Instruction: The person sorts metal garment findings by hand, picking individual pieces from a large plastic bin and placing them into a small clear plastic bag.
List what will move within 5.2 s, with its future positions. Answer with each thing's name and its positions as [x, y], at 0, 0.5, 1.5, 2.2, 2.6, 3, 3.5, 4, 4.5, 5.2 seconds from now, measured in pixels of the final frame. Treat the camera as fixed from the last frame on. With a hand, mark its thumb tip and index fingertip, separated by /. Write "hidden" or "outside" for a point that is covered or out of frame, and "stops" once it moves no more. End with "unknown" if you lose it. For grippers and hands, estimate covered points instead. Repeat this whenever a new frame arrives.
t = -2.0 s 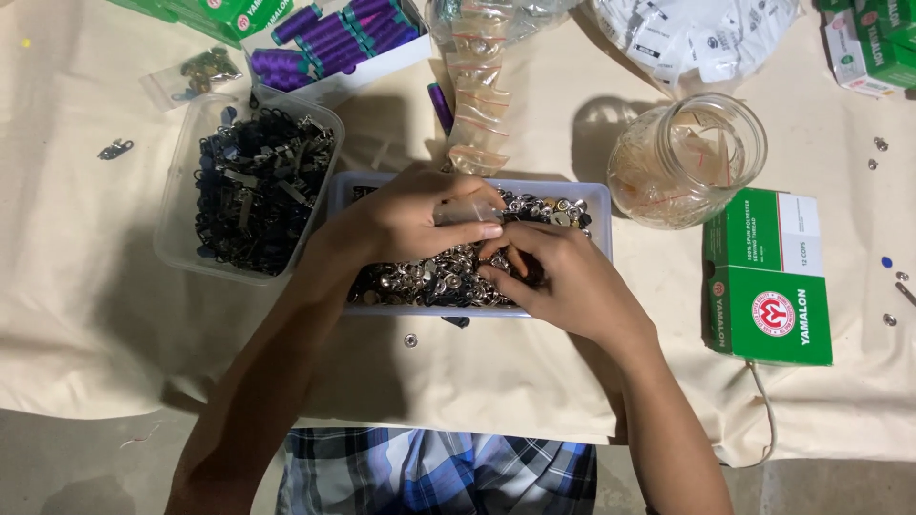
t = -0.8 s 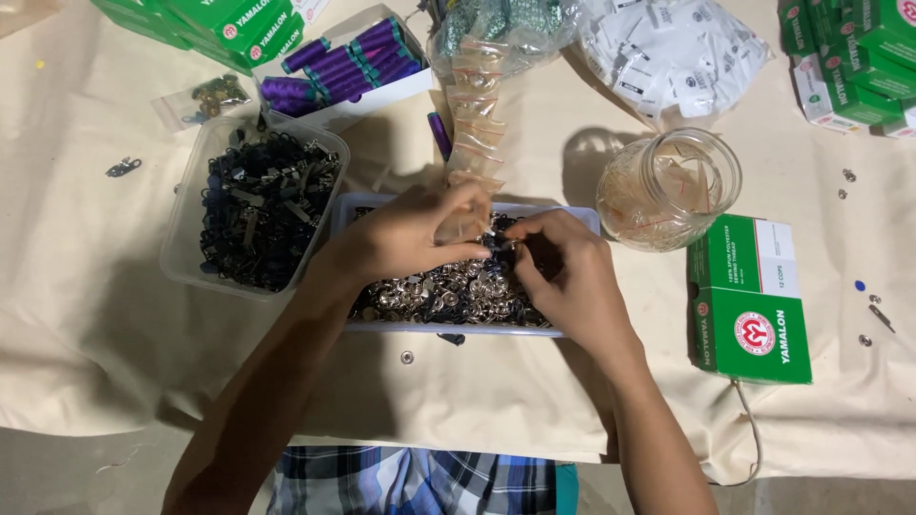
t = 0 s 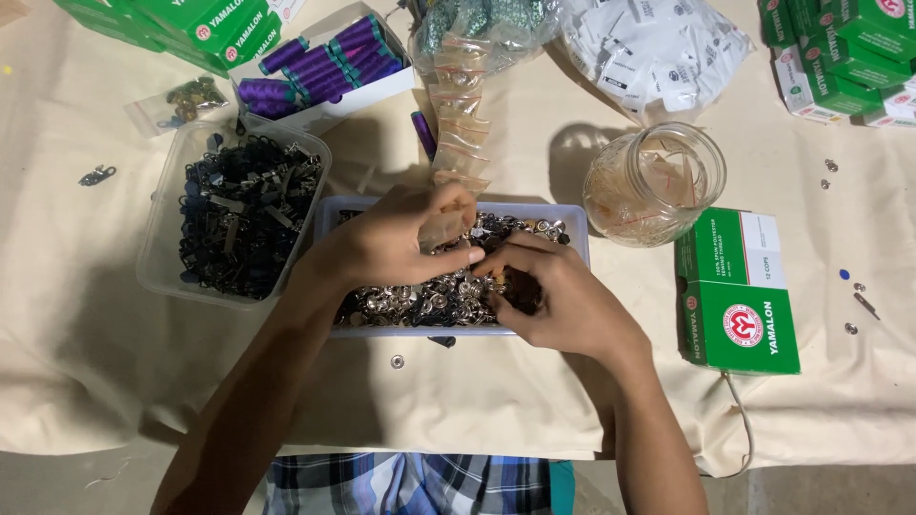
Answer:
small clear plastic bag: [444, 230] [455, 222] [454, 211] [455, 214] [455, 216] [455, 218] [457, 220] [456, 221] [457, 226] [464, 248]
small silver snap fastener: hidden hidden hidden hidden hidden hidden hidden hidden [501, 276] [503, 253]
left hand: [477, 246]/[474, 220] [474, 233]/[490, 209] [471, 229]/[483, 198] [473, 236]/[478, 185] [475, 240]/[478, 194] [476, 243]/[477, 199] [477, 245]/[476, 202] [480, 247]/[480, 201] [479, 250]/[480, 204] [484, 281]/[486, 237]
right hand: [498, 299]/[482, 272] [514, 259]/[494, 249] [503, 263]/[493, 251] [522, 301]/[517, 287] [522, 290]/[516, 281] [519, 298]/[517, 278] [510, 300]/[507, 275] [506, 300]/[501, 268] [510, 294]/[506, 272] [507, 250]/[513, 245]

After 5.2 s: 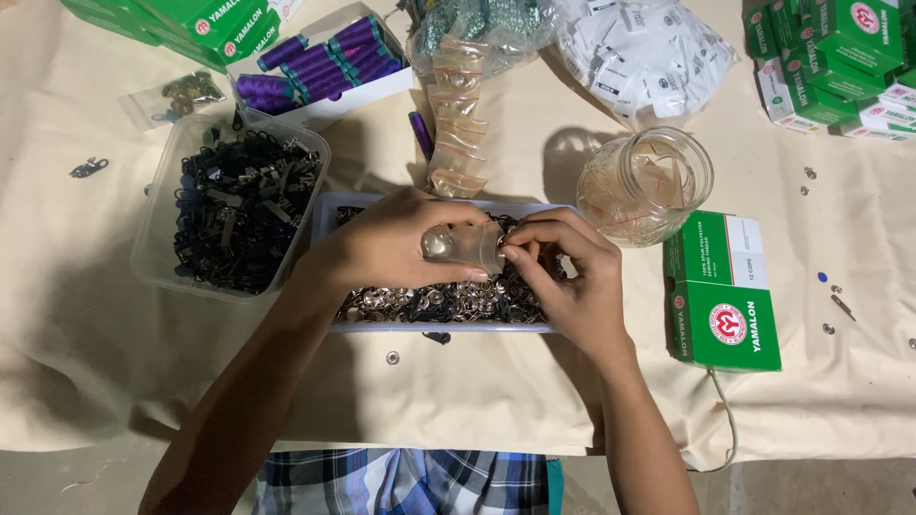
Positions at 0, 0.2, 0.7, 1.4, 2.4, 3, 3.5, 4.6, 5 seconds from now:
small clear plastic bag: [462, 245] [463, 246] [456, 219] [461, 238] [459, 221] [463, 242] [451, 197] [447, 200] [447, 204]
small silver snap fastener: hidden hidden hidden hidden [503, 273] [502, 254] hidden hidden hidden
left hand: [482, 277]/[484, 234] [481, 282]/[490, 235] [478, 241]/[483, 195] [481, 265]/[488, 221] [478, 234]/[484, 193] [476, 276]/[485, 227] [473, 219]/[460, 188] [467, 223]/[472, 185] [470, 228]/[479, 185]
right hand: [504, 246]/[510, 241] [508, 246]/[510, 242] [527, 286]/[525, 271] [521, 245]/[523, 235] [503, 287]/[509, 273] [508, 246]/[514, 237] [488, 264]/[484, 252] [454, 284]/[453, 267] [451, 281]/[441, 265]

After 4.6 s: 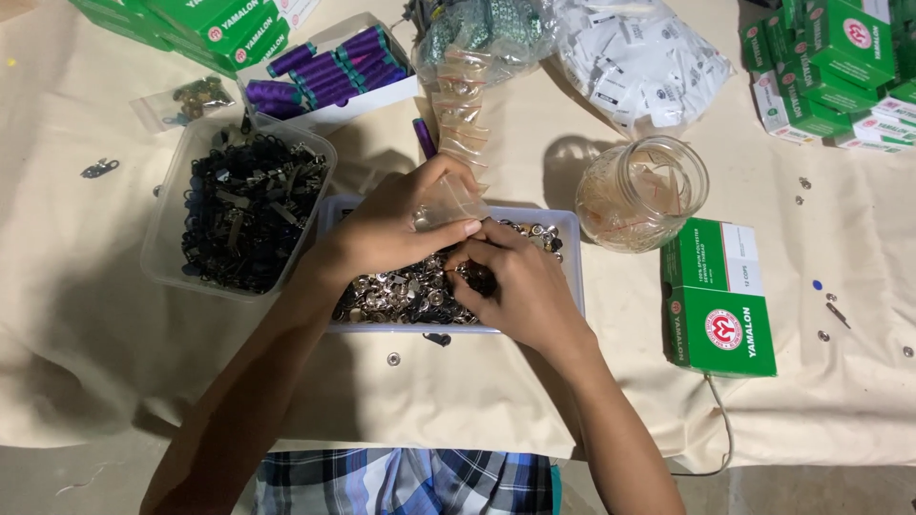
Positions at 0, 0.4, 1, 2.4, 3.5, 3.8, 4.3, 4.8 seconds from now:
small clear plastic bag: [448, 205] [449, 209] [449, 206] [443, 208] [442, 198] [443, 206] [451, 225] [444, 202]
small silver snap fastener: hidden hidden hidden hidden hidden [474, 239] [489, 222] hidden
left hand: [467, 227]/[472, 191] [470, 232]/[479, 190] [467, 222]/[478, 191] [468, 227]/[476, 201] [468, 216]/[471, 186] [466, 224]/[469, 192] [478, 245]/[477, 212] [466, 211]/[473, 201]
right hand: [454, 288]/[453, 270] [452, 284]/[442, 269] [448, 285]/[440, 267] [482, 239]/[483, 222] [473, 250]/[471, 248] [485, 257]/[483, 236] [499, 228]/[502, 221] [491, 231]/[484, 224]

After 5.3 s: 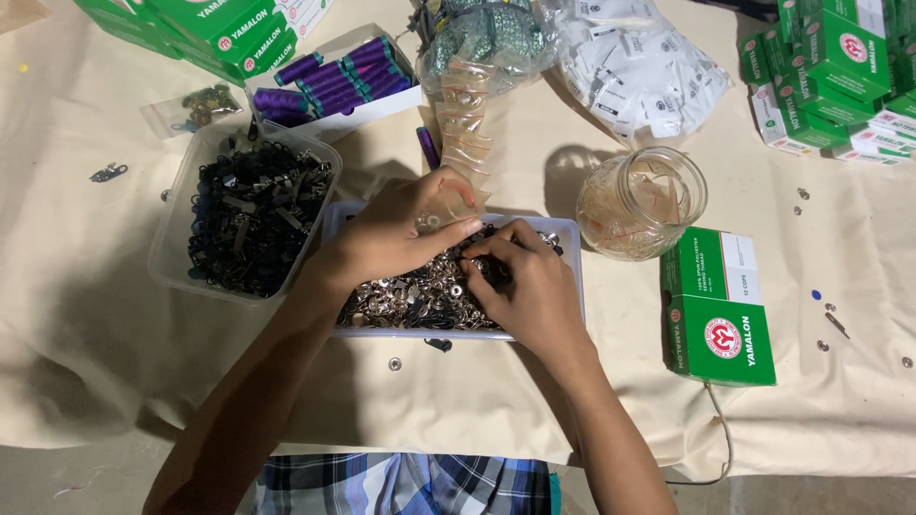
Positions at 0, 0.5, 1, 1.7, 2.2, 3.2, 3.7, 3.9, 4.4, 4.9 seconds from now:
small clear plastic bag: [448, 205] [446, 198] [437, 193] [445, 197] [443, 192] [415, 176] [419, 176] [423, 186] [410, 173] [411, 174]
left hand: [472, 220]/[477, 198] [467, 212]/[476, 199] [438, 184]/[457, 182] [461, 198]/[469, 174] [463, 205]/[468, 171] [421, 157]/[430, 144] [418, 157]/[426, 141] [432, 173]/[440, 158] [407, 144]/[418, 135] [413, 151]/[418, 137]
right hand: [467, 269]/[468, 259] [465, 275]/[470, 260] [473, 266]/[473, 256] [461, 282]/[451, 259] [463, 276]/[461, 263] [405, 270]/[405, 244] [417, 287]/[416, 272] [469, 288]/[465, 273] [400, 281]/[392, 270] [402, 279]/[396, 259]

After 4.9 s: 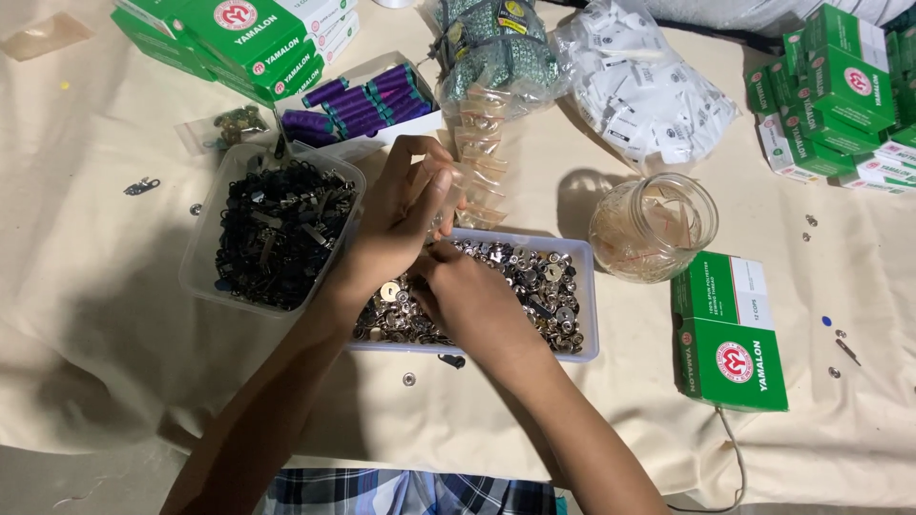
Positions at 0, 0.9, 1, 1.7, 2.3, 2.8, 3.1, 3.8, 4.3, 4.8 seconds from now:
small clear plastic bag: [435, 195] [466, 250] [466, 252] [466, 262] [470, 258] [470, 261] [474, 270] [468, 230] [463, 225] [464, 252]
left hand: [439, 173]/[443, 160] [483, 259]/[485, 247] [487, 262]/[487, 247] [487, 278]/[472, 272] [497, 280]/[486, 263] [496, 278]/[500, 264] [492, 292]/[503, 267] [487, 234]/[497, 215] [478, 220]/[486, 218] [477, 265]/[490, 231]
right hand: [419, 295]/[414, 275] [513, 268]/[508, 254] [505, 276]/[502, 262] [507, 288]/[503, 266] [514, 281]/[501, 265] [521, 266]/[523, 259] [510, 274]/[510, 266] [532, 278]/[516, 268] [513, 285]/[493, 277] [511, 289]/[501, 276]

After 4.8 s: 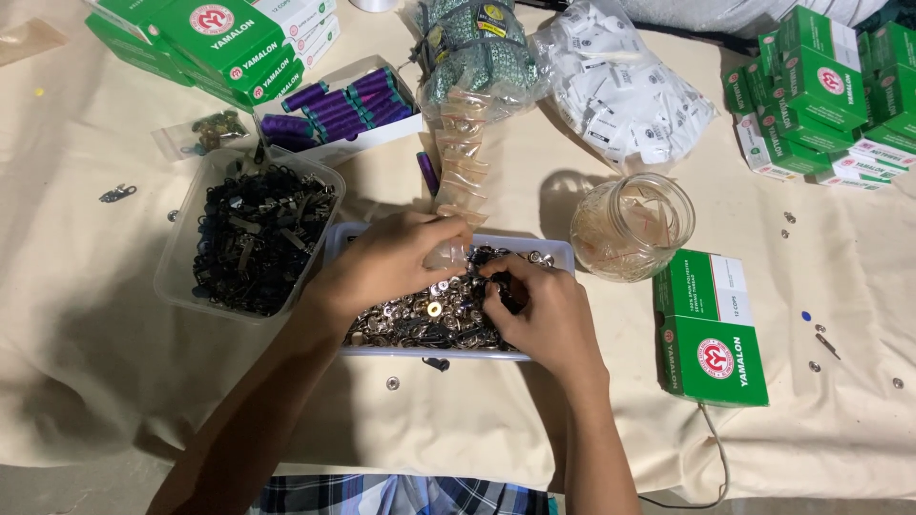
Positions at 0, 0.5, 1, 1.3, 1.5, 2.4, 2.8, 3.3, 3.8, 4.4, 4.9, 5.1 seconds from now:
small clear plastic bag: [447, 255] [445, 255] [450, 257] [454, 257] [453, 262] [449, 236] [444, 223] [440, 213] [440, 211] [452, 241] [447, 229] [438, 210]
left hand: [460, 267]/[472, 233] [444, 264]/[478, 227] [474, 266]/[491, 243] [478, 277]/[490, 246] [477, 275]/[484, 253] [470, 252]/[474, 235] [445, 248]/[463, 208] [458, 221]/[466, 190] [466, 231]/[466, 178] [479, 263]/[480, 219] [471, 229]/[476, 196] [455, 219]/[458, 186]
right hand: [494, 290]/[485, 277] [497, 286]/[490, 277] [489, 275]/[483, 266] [517, 262]/[513, 258] [510, 268]/[509, 264] [491, 286]/[488, 264] [494, 276]/[486, 261] [440, 269]/[442, 260] [467, 280]/[462, 267] [522, 251]/[520, 247] [512, 285]/[507, 276] [501, 306]/[497, 283]

